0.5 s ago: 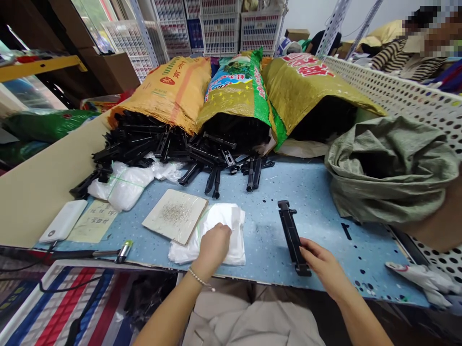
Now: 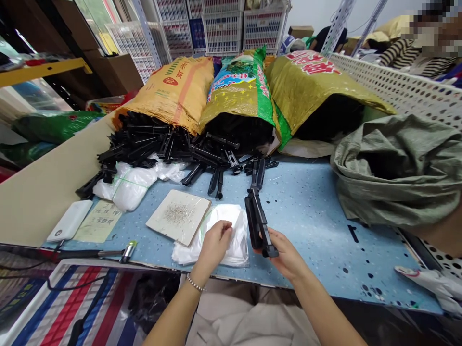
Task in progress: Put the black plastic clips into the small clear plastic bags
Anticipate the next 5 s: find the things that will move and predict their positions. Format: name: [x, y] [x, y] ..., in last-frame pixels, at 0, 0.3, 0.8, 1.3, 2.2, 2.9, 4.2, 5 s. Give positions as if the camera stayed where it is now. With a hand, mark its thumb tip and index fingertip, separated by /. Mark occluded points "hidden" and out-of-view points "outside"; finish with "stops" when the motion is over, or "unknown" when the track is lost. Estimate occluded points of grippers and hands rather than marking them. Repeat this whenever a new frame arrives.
bunch of black plastic clips: [258, 222] [265, 223] [266, 227] [263, 226] [264, 229] [256, 219] [248, 265] hidden
left hand: [229, 231]/[232, 229] [232, 236]/[235, 234] [232, 235]/[230, 241] [240, 250]/[235, 248] [234, 246]/[228, 250] [234, 248]/[229, 237] [208, 245]/[216, 224] unknown
right hand: [260, 233]/[256, 237] [265, 235]/[262, 237] [267, 236]/[264, 241] [263, 237]/[259, 240] [264, 239]/[260, 242] [256, 230]/[253, 230] [257, 270]/[244, 276] [253, 197]/[255, 188]

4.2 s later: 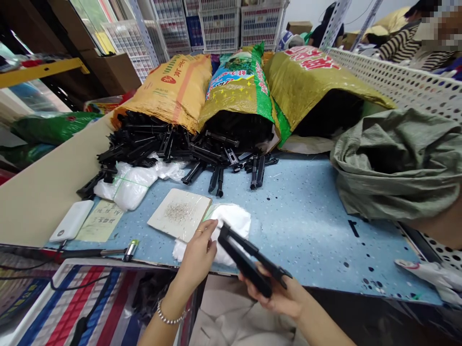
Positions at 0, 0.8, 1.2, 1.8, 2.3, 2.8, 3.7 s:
bunch of black plastic clips: [257, 171] [257, 171] [259, 181] [260, 232] [256, 218] [315, 228] [315, 228]
bunch of black plastic clips: hidden hidden [265, 159] [265, 159] [265, 159] [262, 167] [261, 210]
right hand: [259, 266]/[246, 271] [254, 194]/[256, 185] [258, 190]/[258, 184] [267, 211]/[265, 217] [260, 227]/[261, 232] [262, 177]/[262, 171] [267, 225]/[270, 230]

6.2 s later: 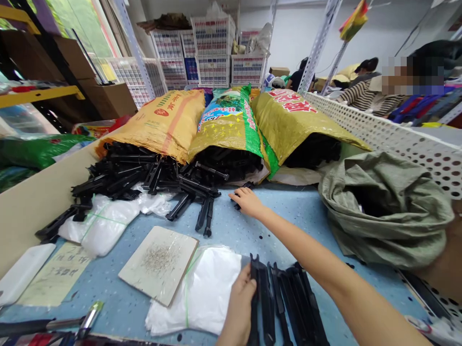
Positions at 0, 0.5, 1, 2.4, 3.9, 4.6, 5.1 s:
bunch of black plastic clips: [309, 304] [309, 304] [309, 304] [309, 304] [309, 304] [338, 320] [326, 299]
bunch of black plastic clips: [293, 306] [293, 306] hidden hidden hidden [320, 316] [313, 305]
bunch of black plastic clips: [264, 303] [290, 341] stops
bunch of black plastic clips: [239, 197] [259, 323] [266, 317] [277, 333] [257, 343] [289, 320] [285, 328]
bunch of black plastic clips: hidden [243, 198] [243, 198] [243, 198] [243, 198] [243, 198] [234, 203]
left hand: [256, 280]/[253, 263] [245, 274]/[264, 280] [252, 304]/[240, 261] [254, 335]/[263, 294] [255, 311]/[247, 281] [273, 289]/[263, 261] [250, 274]/[236, 248]
right hand: [239, 205]/[230, 198] [262, 273]/[259, 274] [263, 293]/[263, 292] [283, 318]/[275, 312] [261, 290]/[265, 294] [291, 267]/[288, 254] [234, 211]/[235, 200]

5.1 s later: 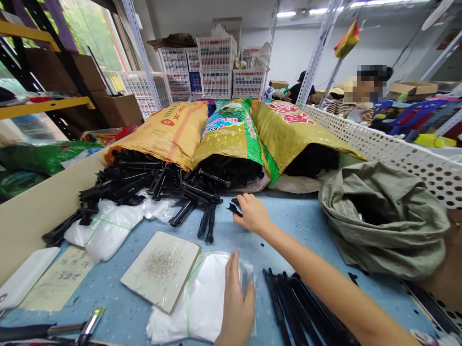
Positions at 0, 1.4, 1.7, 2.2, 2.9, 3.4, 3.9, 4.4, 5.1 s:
bunch of black plastic clips: [236, 208] [277, 323] [278, 314] stops
bunch of black plastic clips: [206, 223] [207, 220] [215, 228] [251, 322] [248, 310] [249, 308] [285, 299] [271, 295] [263, 295]
left hand: [252, 279]/[237, 253] [269, 305]/[263, 278] [228, 277]/[228, 262] [259, 302]/[241, 271] [252, 289]/[247, 272] [240, 285]/[231, 268] [234, 296]/[235, 305] [235, 300]/[236, 312] [231, 300]/[231, 307]
right hand: [235, 216]/[236, 205] [201, 230]/[205, 222] [218, 229]/[213, 220] [260, 285]/[258, 274] [290, 326]/[287, 312] outside/[267, 299] [293, 332]/[285, 307] [280, 323]/[267, 302] [274, 323]/[261, 310]

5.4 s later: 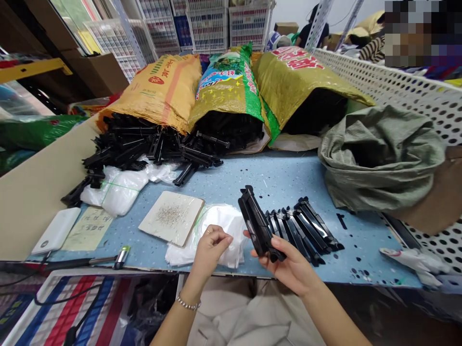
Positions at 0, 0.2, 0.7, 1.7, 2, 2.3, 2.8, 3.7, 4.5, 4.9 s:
bunch of black plastic clips: [258, 223] [247, 235] [248, 234] [264, 226] [258, 263] [243, 237] [143, 340] hidden hidden hidden
small clear plastic bag: [227, 235] [228, 244] [225, 240] [244, 252] [249, 255] [245, 239] [152, 340] hidden hidden hidden
small clear plastic bag: hidden hidden hidden hidden hidden hidden [226, 264] [210, 284] [217, 235] [218, 236]
left hand: [232, 239]/[232, 242] [229, 236]/[231, 240] [219, 231]/[219, 234] [223, 249]/[234, 231] [229, 251]/[234, 221] [245, 286]/[263, 253] [137, 335]/[149, 330] [192, 298]/[206, 272] [213, 230]/[214, 237] [220, 234]/[208, 233]
right hand: [266, 241]/[255, 234] [259, 250]/[246, 244] [254, 250]/[246, 244] [275, 247]/[265, 239] [276, 267]/[259, 284] [253, 253]/[248, 260] [235, 271]/[225, 251] [237, 276]/[232, 244] [230, 227]/[236, 235] [226, 229]/[228, 237]

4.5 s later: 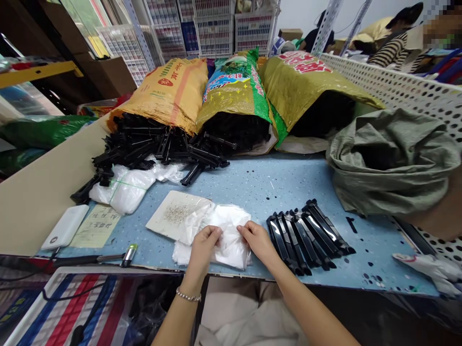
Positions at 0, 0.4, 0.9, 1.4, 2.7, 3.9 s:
bunch of black plastic clips: [296, 243] [296, 243] [296, 243] [296, 243] [294, 242] [261, 223]
bunch of black plastic clips: [282, 244] [282, 244] [282, 244] [270, 226] [153, 319] hidden
small clear plastic bag: [225, 235] [228, 236] [231, 238] [235, 236] [147, 317] hidden
left hand: [223, 230]/[222, 237] [229, 234]/[217, 233] [219, 238]/[220, 238] [230, 242]/[235, 229] [150, 335]/[161, 318] [221, 234]/[224, 234]
right hand: [239, 228]/[245, 236] [235, 229]/[237, 238] [253, 233]/[248, 235] [280, 236]/[274, 233] [306, 251]/[303, 232] [263, 236]/[259, 235]

